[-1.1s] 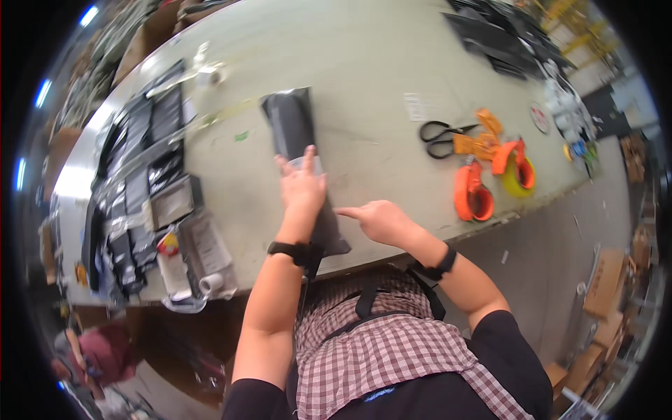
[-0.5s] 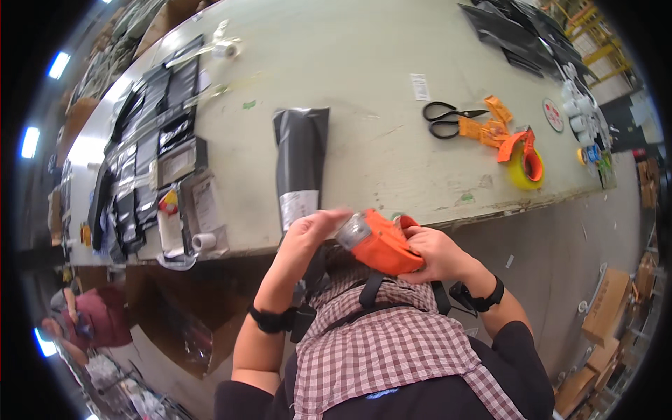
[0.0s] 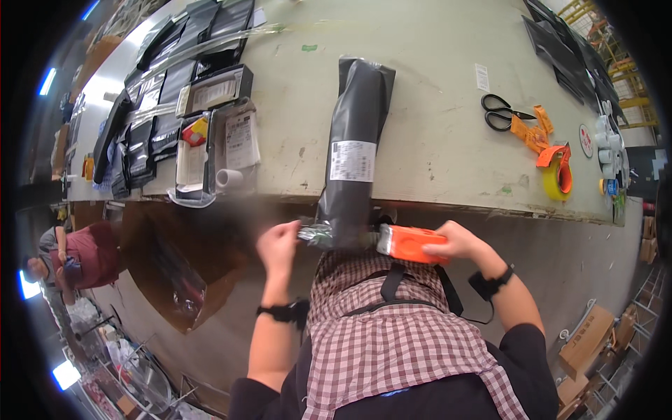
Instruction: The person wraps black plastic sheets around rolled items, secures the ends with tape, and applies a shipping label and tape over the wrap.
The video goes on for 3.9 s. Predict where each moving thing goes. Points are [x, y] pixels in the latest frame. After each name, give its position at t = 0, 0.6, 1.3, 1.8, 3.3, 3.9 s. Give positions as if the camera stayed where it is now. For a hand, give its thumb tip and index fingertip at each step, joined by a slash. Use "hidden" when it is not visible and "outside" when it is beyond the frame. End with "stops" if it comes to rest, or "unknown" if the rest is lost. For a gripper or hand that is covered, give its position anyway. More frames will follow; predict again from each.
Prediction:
long black plastic-wrapped package with label: [354, 152] [315, 142] [363, 149] [359, 149] hidden hidden
orange tape dispenser: [412, 244] [331, 239] [388, 246] [500, 176] hidden [488, 135]
left hand: [298, 219]/[299, 223] [281, 210]/[314, 212] [329, 206]/[332, 206] [335, 211]/[356, 213] [274, 200]/[275, 194] [273, 149]/[245, 143]
right hand: [424, 246]/[432, 246] [344, 243]/[361, 238] [407, 248]/[416, 246] [484, 188]/[497, 186] [280, 115]/[279, 107] [275, 126]/[271, 125]

